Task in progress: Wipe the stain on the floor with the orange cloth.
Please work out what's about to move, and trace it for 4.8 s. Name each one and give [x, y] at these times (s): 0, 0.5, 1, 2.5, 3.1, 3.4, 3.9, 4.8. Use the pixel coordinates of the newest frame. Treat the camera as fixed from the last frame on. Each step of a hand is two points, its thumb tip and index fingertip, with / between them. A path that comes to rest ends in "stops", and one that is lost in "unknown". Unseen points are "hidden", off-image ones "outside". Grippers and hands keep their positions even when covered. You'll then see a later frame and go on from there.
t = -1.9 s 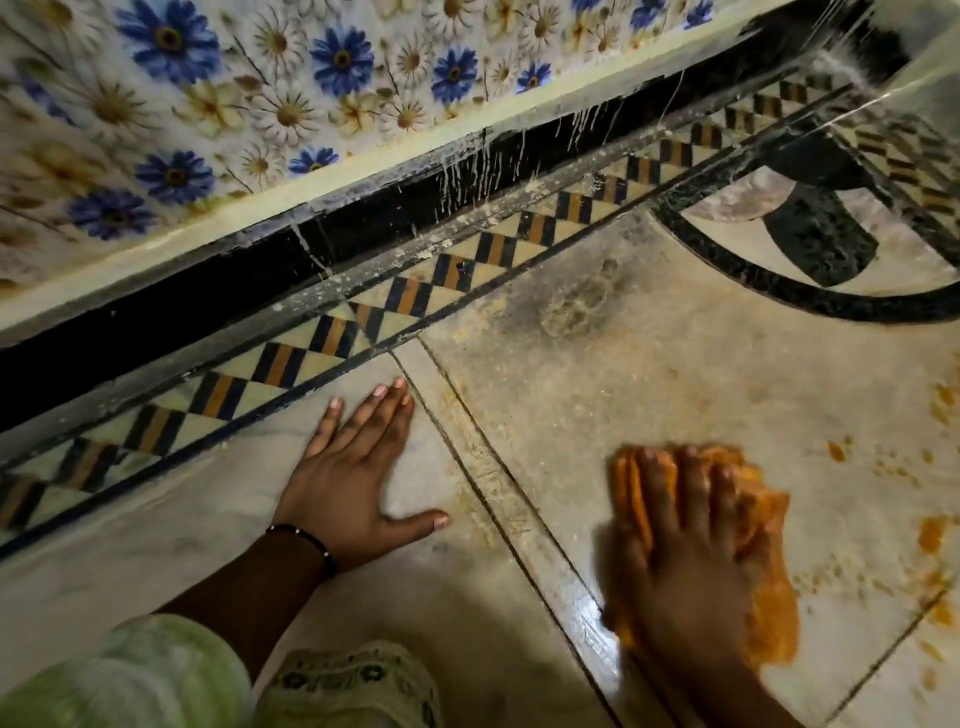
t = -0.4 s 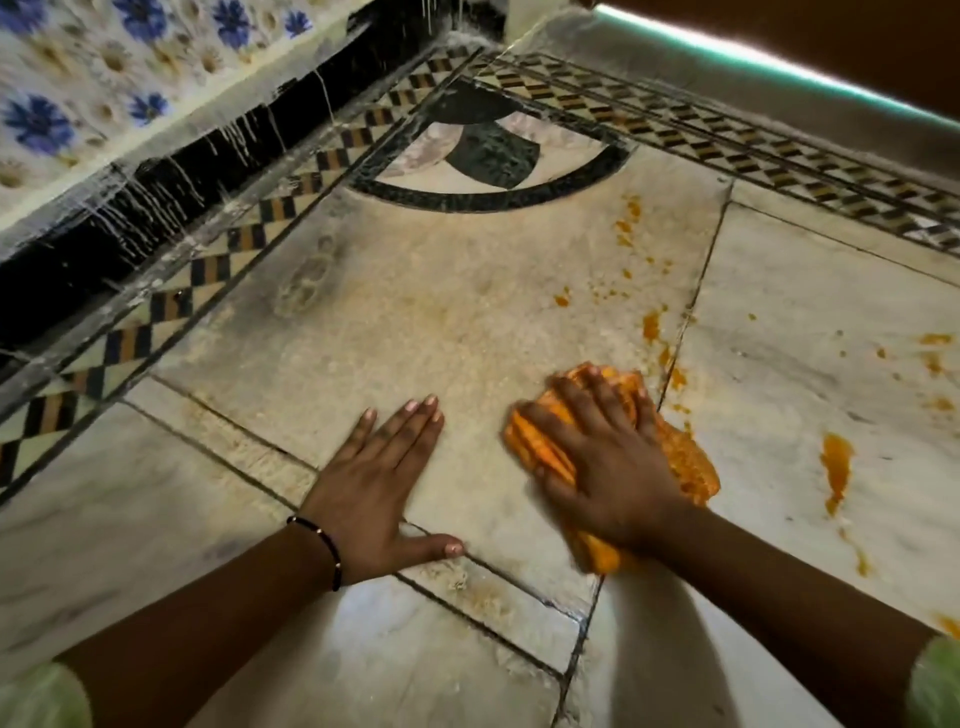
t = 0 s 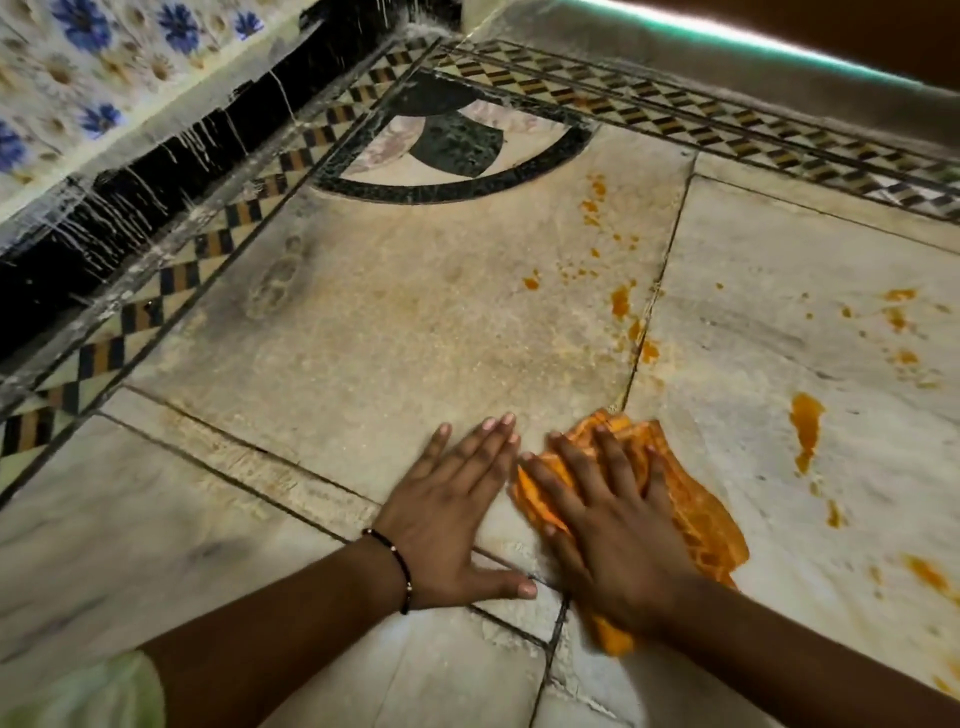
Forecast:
orange cloth: [630, 522] [681, 579] [788, 641] outside outside [932, 607] outside outside
left hand: [539, 582]/[510, 435] [550, 579]/[519, 443] [549, 581]/[521, 446] [750, 628]/[701, 509] [757, 631]/[700, 509] [761, 631]/[700, 512] [876, 657]/[799, 524] [878, 657]/[798, 522]
right hand: [538, 520]/[529, 455] [594, 561]/[580, 487] [692, 602]/[684, 529] [936, 670]/[911, 584] outside [846, 561]/[836, 494] outside outside

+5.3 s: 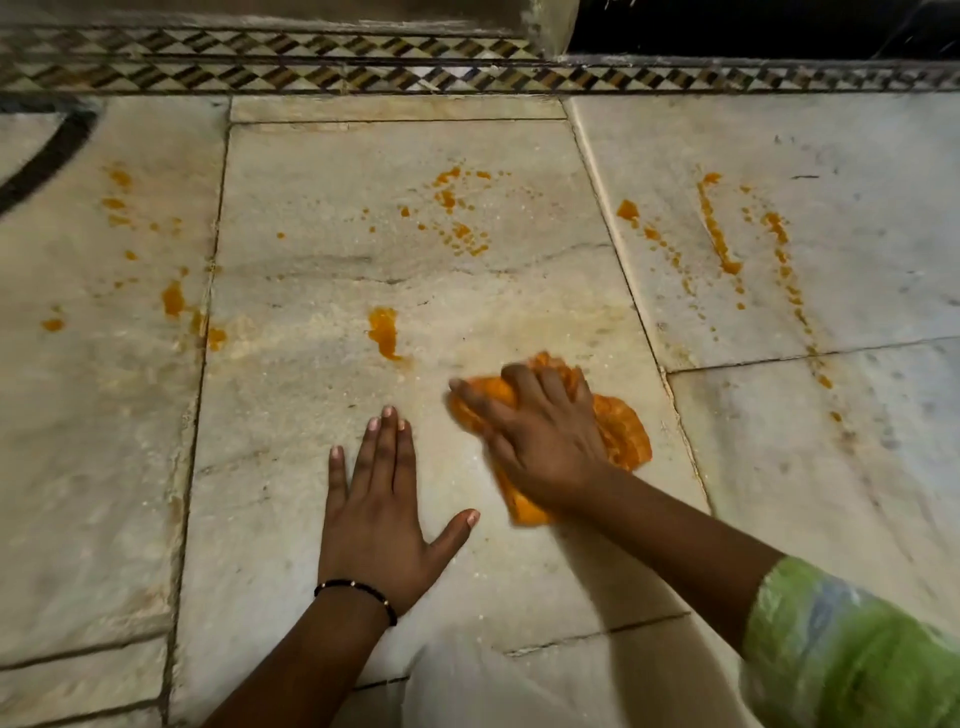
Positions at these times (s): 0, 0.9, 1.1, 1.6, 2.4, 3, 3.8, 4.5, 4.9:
orange cloth: [549, 435] [628, 415] [534, 460] [684, 472] [695, 402] [806, 490] [675, 495] [487, 470] [644, 499]
left hand: [471, 505]/[403, 428] [470, 504]/[402, 430] [471, 504]/[403, 432] [470, 504]/[401, 430] [589, 514]/[545, 420] [626, 426]/[588, 353] [422, 441]/[390, 381] [385, 464]/[352, 403] [396, 462]/[358, 401]
right hand: [487, 424]/[464, 370] [569, 385]/[562, 335] [461, 454]/[445, 397] [608, 440]/[646, 381] [768, 396]/[795, 375] [765, 488]/[750, 417] [620, 529]/[585, 443] [443, 499]/[405, 435] [582, 498]/[581, 424]

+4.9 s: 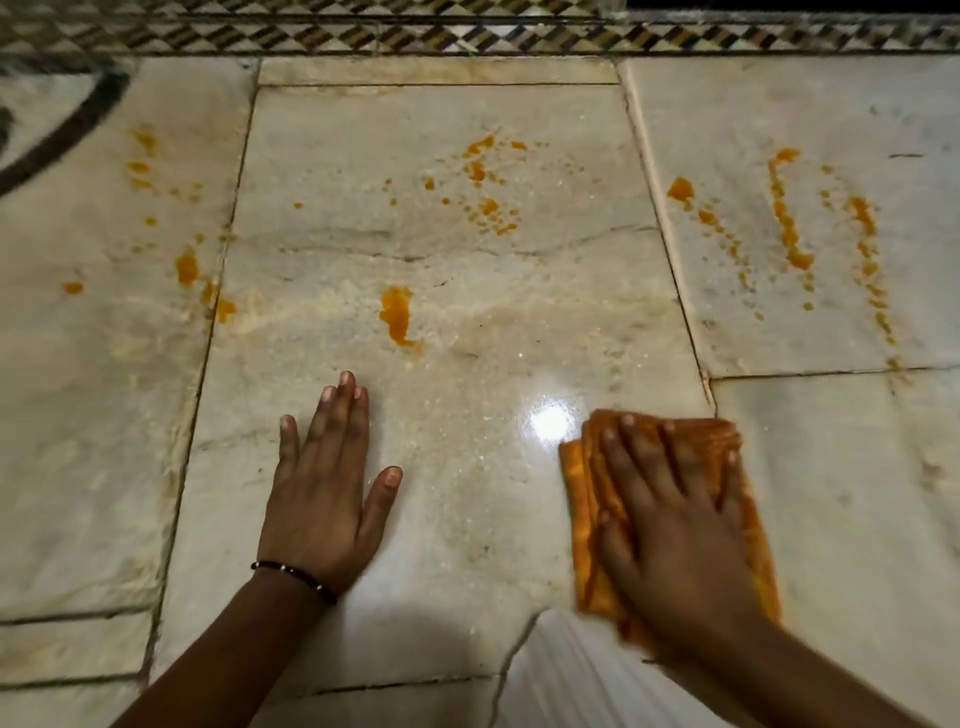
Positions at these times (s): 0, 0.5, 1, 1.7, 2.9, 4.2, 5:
orange cloth: [667, 522] [770, 585] [668, 488] [805, 512] [727, 373] [749, 389] [802, 381]
left hand: [393, 455]/[360, 386] [475, 455]/[445, 378] [579, 483]/[548, 404] [638, 390]/[610, 308] [628, 400]/[597, 325] stops
right hand: [596, 513]/[603, 430] [704, 586]/[692, 495] [605, 491]/[602, 402] [739, 504]/[731, 424] [668, 357]/[684, 287] [699, 397]/[679, 329] [738, 375]/[737, 304]

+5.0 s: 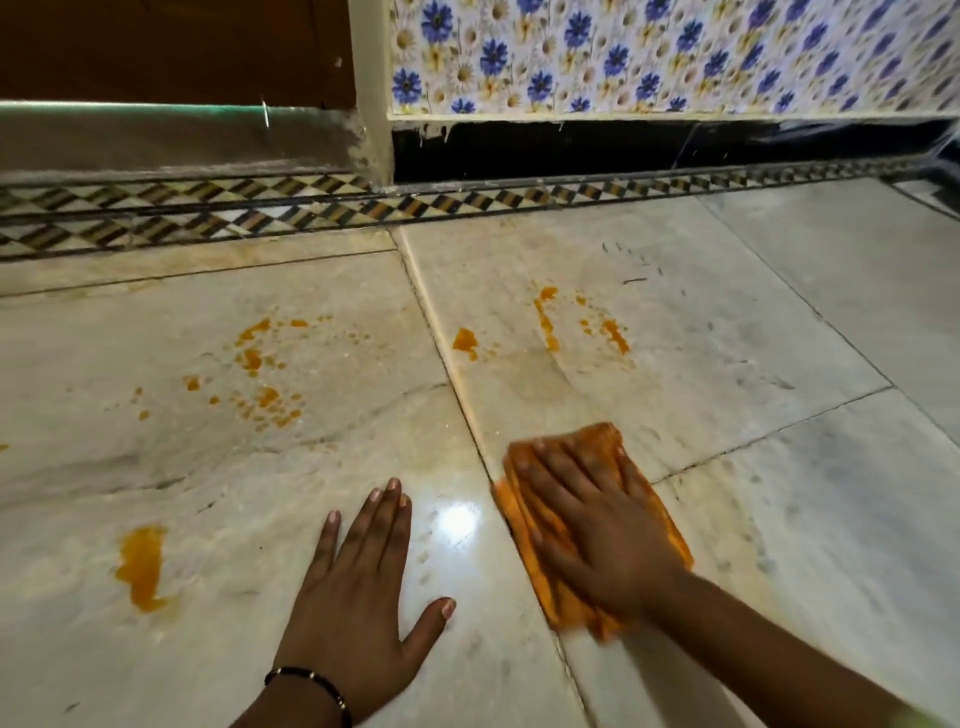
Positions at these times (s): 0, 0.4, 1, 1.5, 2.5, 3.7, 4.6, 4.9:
orange cloth: [591, 528] [605, 450] [519, 444] [545, 510] [187, 660] [218, 487] [301, 586] [146, 524]
left hand: [445, 592]/[401, 504] [445, 590]/[401, 499] [446, 590]/[402, 502] outside/[164, 626] outside outside stops
right hand: [537, 535]/[522, 457] [548, 422]/[560, 374] [466, 425]/[473, 371] [486, 475]/[508, 418] [84, 680]/[96, 575] [150, 475]/[151, 419] [247, 558]/[269, 481] [63, 523]/[73, 448]

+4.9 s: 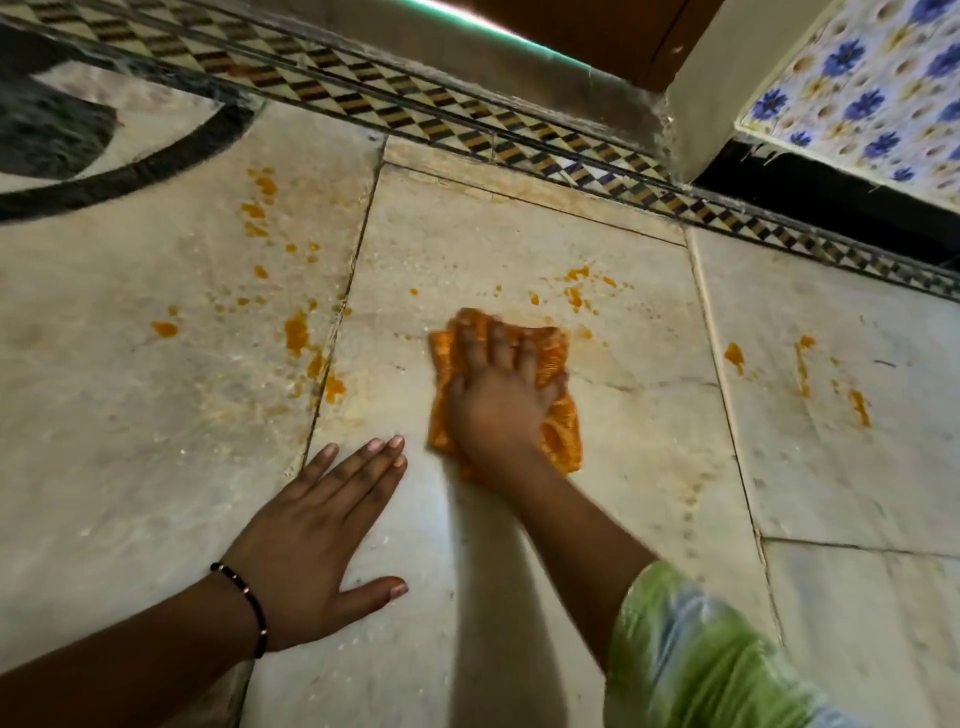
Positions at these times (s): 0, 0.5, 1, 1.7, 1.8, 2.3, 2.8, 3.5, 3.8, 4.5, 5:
orange cloth: [504, 396] [644, 513] [492, 387] [497, 445] [548, 513] [505, 507] [329, 519] [350, 405] [394, 522] [319, 546] [364, 558]
left hand: [407, 576]/[396, 460] [407, 576]/[399, 461] [407, 574]/[397, 461] [405, 577]/[393, 460] [405, 577]/[393, 460] [396, 568]/[391, 457] [127, 564]/[61, 460] stops
right hand: [456, 369]/[470, 317] [601, 473]/[623, 420] [443, 362]/[445, 313] [438, 435]/[434, 374] [498, 516]/[490, 450] [445, 506]/[436, 435] [244, 543]/[225, 477] [285, 398]/[266, 344] [320, 537]/[309, 461] [233, 563]/[217, 488] [277, 576]/[269, 494]

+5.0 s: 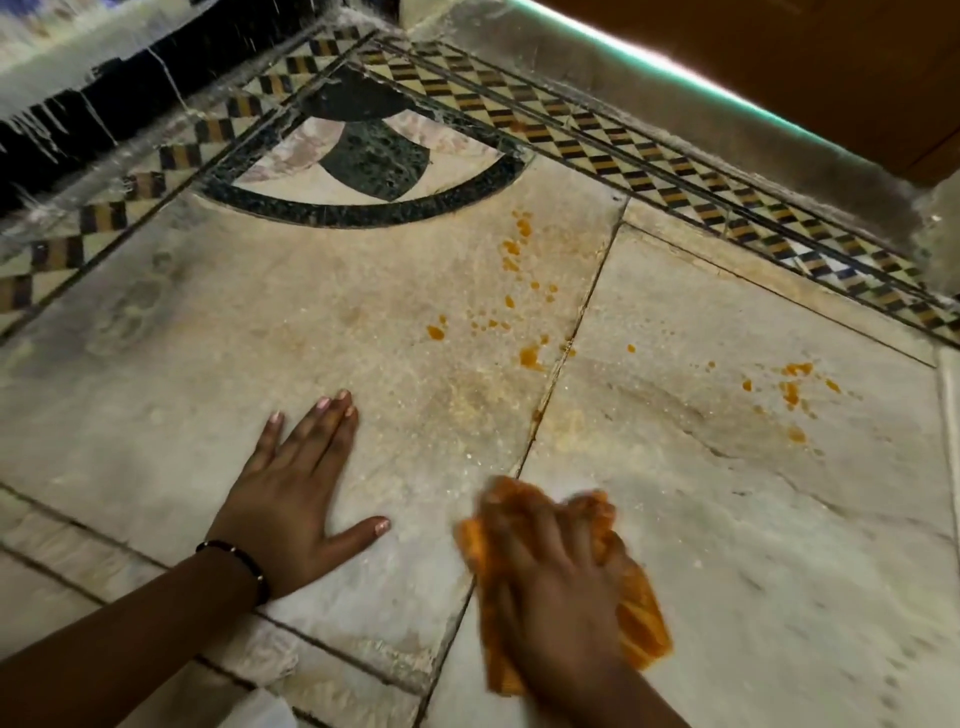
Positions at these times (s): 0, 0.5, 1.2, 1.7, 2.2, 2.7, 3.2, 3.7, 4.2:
orange cloth: [561, 585] [643, 596] [502, 408] [445, 396] [531, 424] [473, 395] [455, 327] [584, 408] [668, 477]
left hand: [385, 514]/[353, 414] [386, 515]/[354, 415] [380, 482]/[342, 401] [306, 321]/[285, 275] [354, 333]/[323, 287] [263, 311]/[197, 275] [287, 325]/[229, 288] [455, 414]/[420, 339] [455, 418]/[420, 335]
right hand: [487, 570]/[488, 496] [582, 572]/[567, 506] [455, 399]/[429, 353] [391, 405]/[361, 368] [468, 424]/[465, 369] [413, 400]/[401, 344] [410, 316]/[394, 263] [550, 357]/[575, 315] [619, 435]/[629, 383]

